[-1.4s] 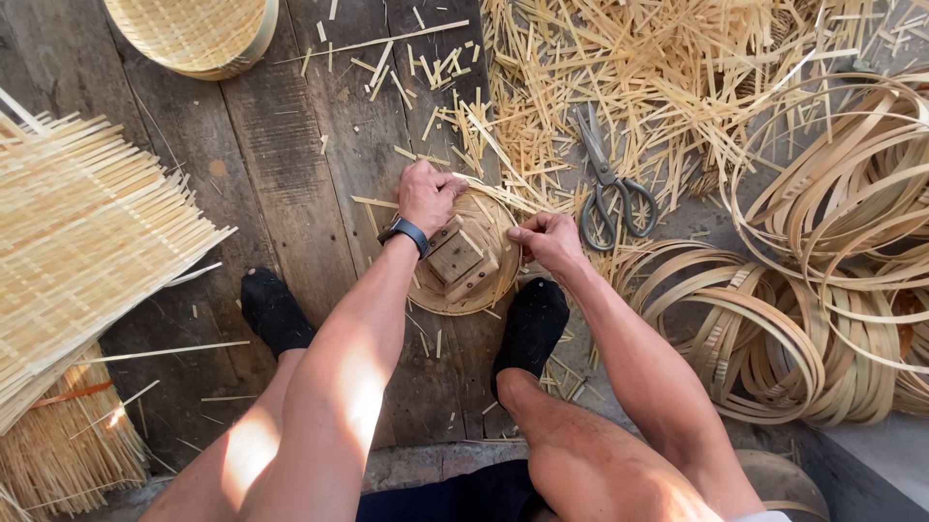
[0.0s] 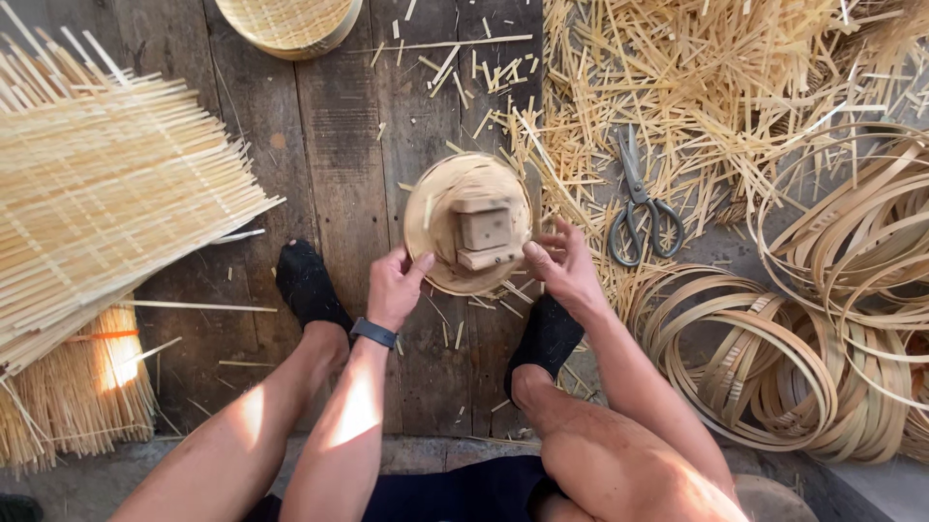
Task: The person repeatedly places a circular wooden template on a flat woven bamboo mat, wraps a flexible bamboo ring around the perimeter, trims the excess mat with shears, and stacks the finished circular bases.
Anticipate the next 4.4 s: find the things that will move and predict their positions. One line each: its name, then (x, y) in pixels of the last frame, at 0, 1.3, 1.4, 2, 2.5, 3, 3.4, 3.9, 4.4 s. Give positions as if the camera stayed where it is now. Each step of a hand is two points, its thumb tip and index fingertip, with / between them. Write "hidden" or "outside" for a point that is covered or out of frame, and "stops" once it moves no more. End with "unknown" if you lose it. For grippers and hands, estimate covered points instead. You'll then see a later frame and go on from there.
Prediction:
round wooden template with handle: (476, 226) (616, 255) (619, 256) (649, 280) (479, 206) (472, 208) (472, 208) (472, 208) hidden
round woven bamboo base: (464, 223) (445, 161) (398, 88) outside outside stops
woven bamboo mat: (123, 196) (123, 196) (123, 196) (123, 196) (123, 196) (104, 179) (94, 154) outside (470, 210)
left hand: (432, 257)/(433, 254) (428, 239)/(446, 221) (392, 182)/(406, 168) (315, 43)/(315, 19) (421, 190)/(428, 188) (136, 240)/(139, 233) (101, 207)/(109, 226) outside (452, 301)/(447, 263)
right hand: (531, 247)/(559, 224) (656, 268)/(628, 244) (659, 267)/(632, 246) (691, 286)/(661, 269) (545, 202)/(524, 195) (557, 244)/(545, 243) (568, 251)/(554, 251) (609, 244)/(578, 240) (533, 231)/(541, 217)

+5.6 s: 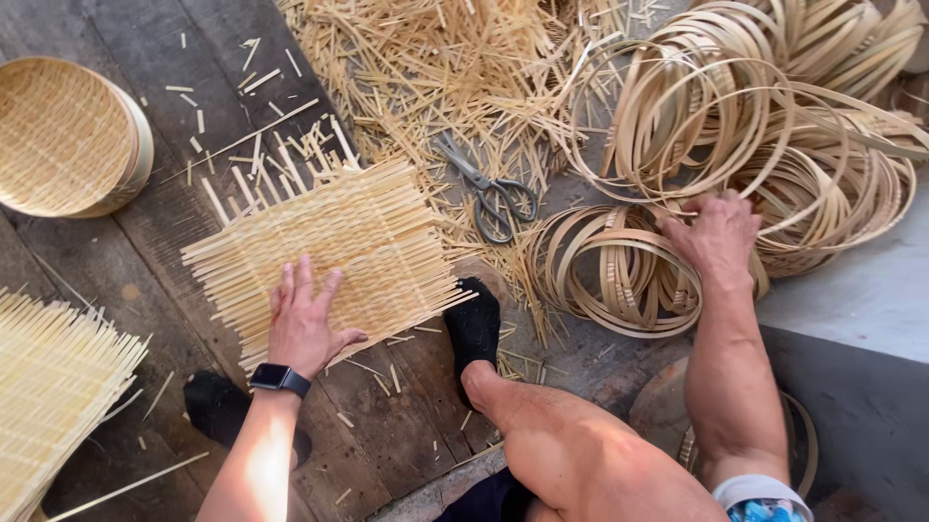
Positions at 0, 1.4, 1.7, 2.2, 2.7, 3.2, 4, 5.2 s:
woven bamboo mat: (331, 258) (344, 276) (344, 276) (344, 276) (344, 276) (344, 276) (344, 276) (347, 260)
flexible bamboo ring: hidden (326, 320) (327, 290) (339, 296) (351, 273) (354, 270) (359, 270) (355, 263)
left hand: (366, 336)/(337, 267) (174, 307)/(204, 328) (201, 306)/(232, 322) (216, 295)/(239, 314) (288, 298)/(278, 291) (288, 296)/(282, 289) (297, 296)/(291, 292) (311, 198)/(319, 203)
right hand: (665, 219)/(690, 207) (400, 246)/(372, 222) (402, 218)/(382, 191) (389, 205)/(413, 238) (410, 242)/(409, 224) (410, 238)/(413, 223) (413, 241)/(418, 226) (341, 195)/(341, 197)

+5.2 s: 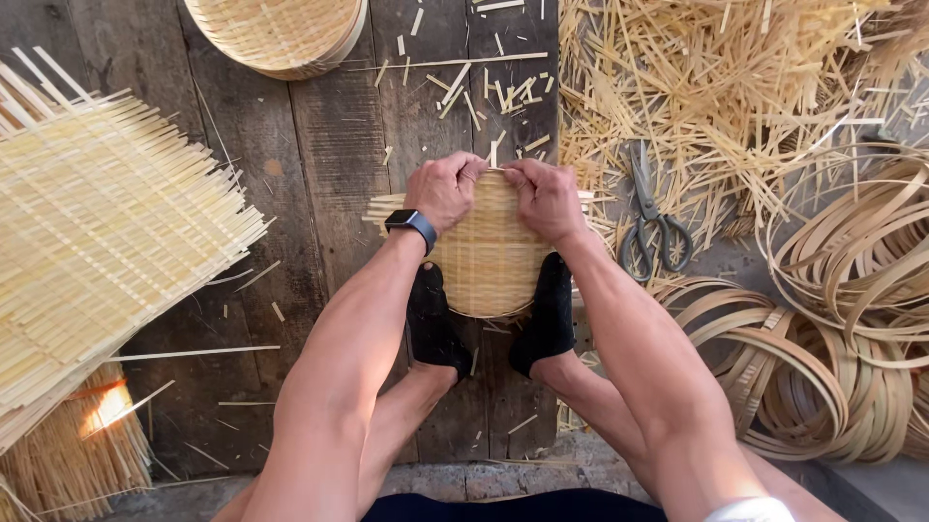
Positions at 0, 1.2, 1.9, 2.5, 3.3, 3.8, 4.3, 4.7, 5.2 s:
woven bamboo mat: (488, 239) (484, 242) (508, 243) (484, 262) (482, 255) (497, 257) (498, 262) (500, 269) (492, 263)
metal shears: (649, 216) (649, 216) (649, 216) (629, 231) (585, 271) (585, 250) (587, 242) (586, 237) (579, 233)
left hand: (479, 159)/(480, 166) (421, 217)/(419, 221) (492, 218)/(492, 197) (501, 263)/(426, 225) (482, 276)/(499, 222) (532, 274)/(506, 233) (526, 290)/(514, 245) (517, 302)/(521, 256) (528, 275)/(477, 227)
right hand: (509, 169)/(506, 170) (425, 189)/(449, 181) (753, 247)/(763, 242) (625, 270)/(630, 260) (564, 287)/(572, 307) (597, 259)/(617, 250) (596, 247)/(616, 234) (593, 243)/(618, 224) (581, 246)/(608, 226)

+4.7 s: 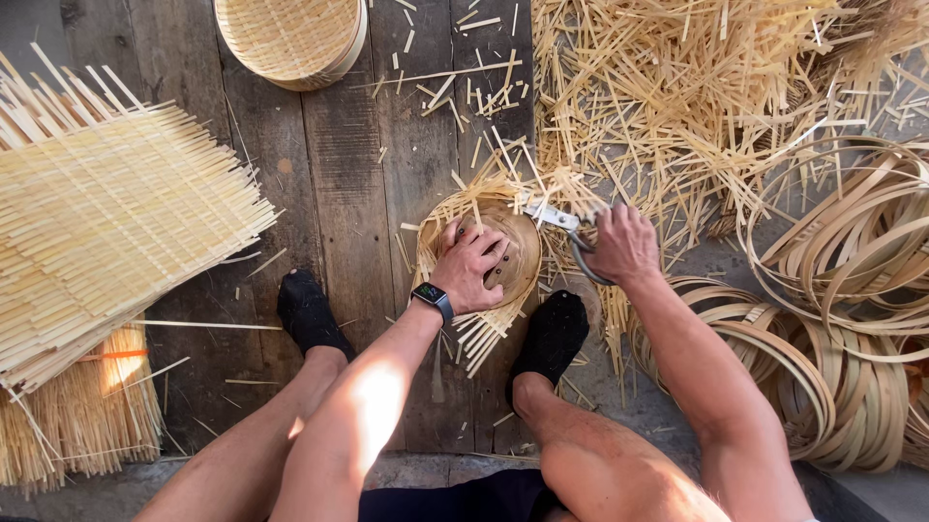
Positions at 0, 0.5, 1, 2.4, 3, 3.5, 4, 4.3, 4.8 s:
metal shears: (575, 229) (566, 225) (558, 212) (568, 220) (549, 218) (541, 213) (676, 172) (661, 176) (661, 176)
left hand: (498, 288)/(504, 243) (511, 262)/(457, 210) (494, 284)/(483, 212) (508, 271)/(448, 208) (498, 283)/(488, 211) (471, 300)/(501, 239) (477, 254)/(450, 226) (471, 201)/(451, 182) (496, 208)/(488, 201)
right hand: (583, 236)/(609, 219) (571, 239)/(598, 220) (574, 226)/(590, 207) (587, 229)/(602, 217) (575, 231)/(592, 205) (564, 224)/(579, 207) (629, 210)/(691, 202) (542, 247)/(548, 239) (534, 243)/(540, 244)

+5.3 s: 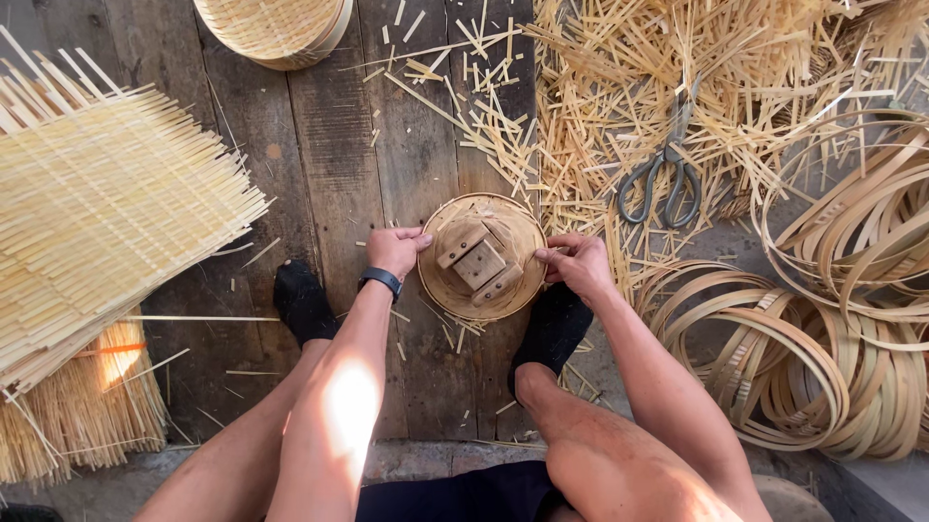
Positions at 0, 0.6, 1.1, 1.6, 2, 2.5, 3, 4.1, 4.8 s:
round wooden template with handle: (480, 260) (480, 218) (484, 225) (496, 230) (597, 225) (603, 239) (609, 261) (464, 221) (465, 222)
woven bamboo mat: (480, 258) (477, 221) (453, 234) (472, 234) (433, 225) (437, 159) outside outside outside
flexible bamboo ring: (480, 258) (477, 221) (455, 234) (472, 234) (433, 225) (437, 159) outside outside outside
woven bamboo mat: (123, 196) (123, 196) (123, 196) (123, 196) (123, 196) (123, 196) (123, 196) (123, 196) (98, 198)
left hand: (430, 237)/(424, 229) (450, 264)/(455, 261) (441, 238)/(440, 204) (431, 222)/(441, 210) (398, 187)/(380, 177) (431, 237)/(447, 218) (283, 55)/(293, 34) (336, 229)/(320, 198) (143, 278)/(104, 244)
right hand: (539, 252)/(543, 244) (525, 253)/(526, 259) (482, 288)/(531, 185) (485, 259)/(530, 219) (641, 247)/(612, 220) (643, 260)/(622, 235) (649, 276)/(632, 252) (518, 234)/(507, 236) (549, 256)/(532, 264)

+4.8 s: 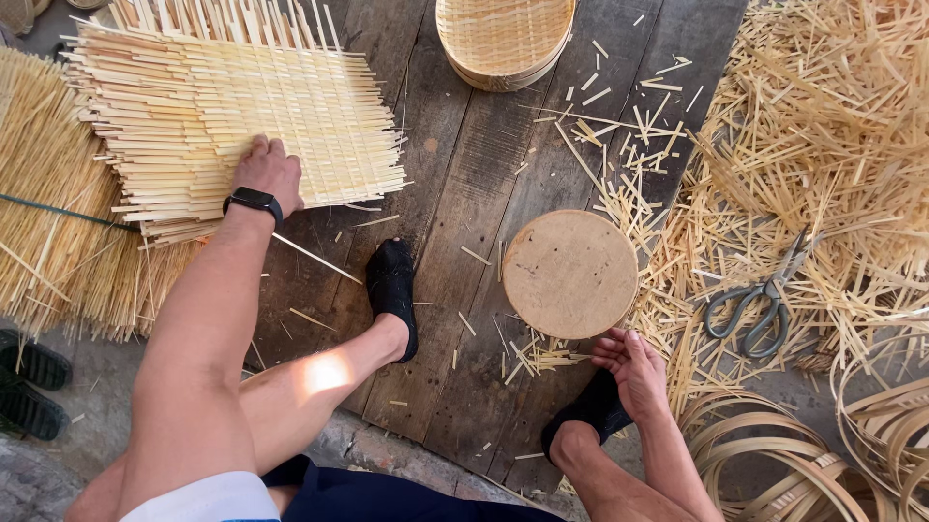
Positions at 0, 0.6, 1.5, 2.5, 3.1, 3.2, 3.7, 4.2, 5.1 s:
woven bamboo mat: (276, 128) (247, 24) (577, 268) (593, 278) stops
flexible bamboo ring: hidden hidden hidden outside (669, 371) (650, 365) (634, 283) (595, 330) (584, 273)
left hand: (300, 203)/(288, 164) (246, 32)/outside (502, 257)/(499, 247) (537, 215)/(529, 187) (595, 267)/(603, 299) (584, 266)/(579, 304) (516, 231)/(520, 266) (562, 235)/(537, 256) (526, 242)/(530, 220)
right hand: (634, 332)/(612, 333) (650, 334)/(626, 331) (623, 312)/(627, 302) outside (777, 311)/(755, 348) (755, 302)/(756, 348) (785, 311)/(728, 319) (722, 307)/(703, 344) (656, 299)/(669, 291)

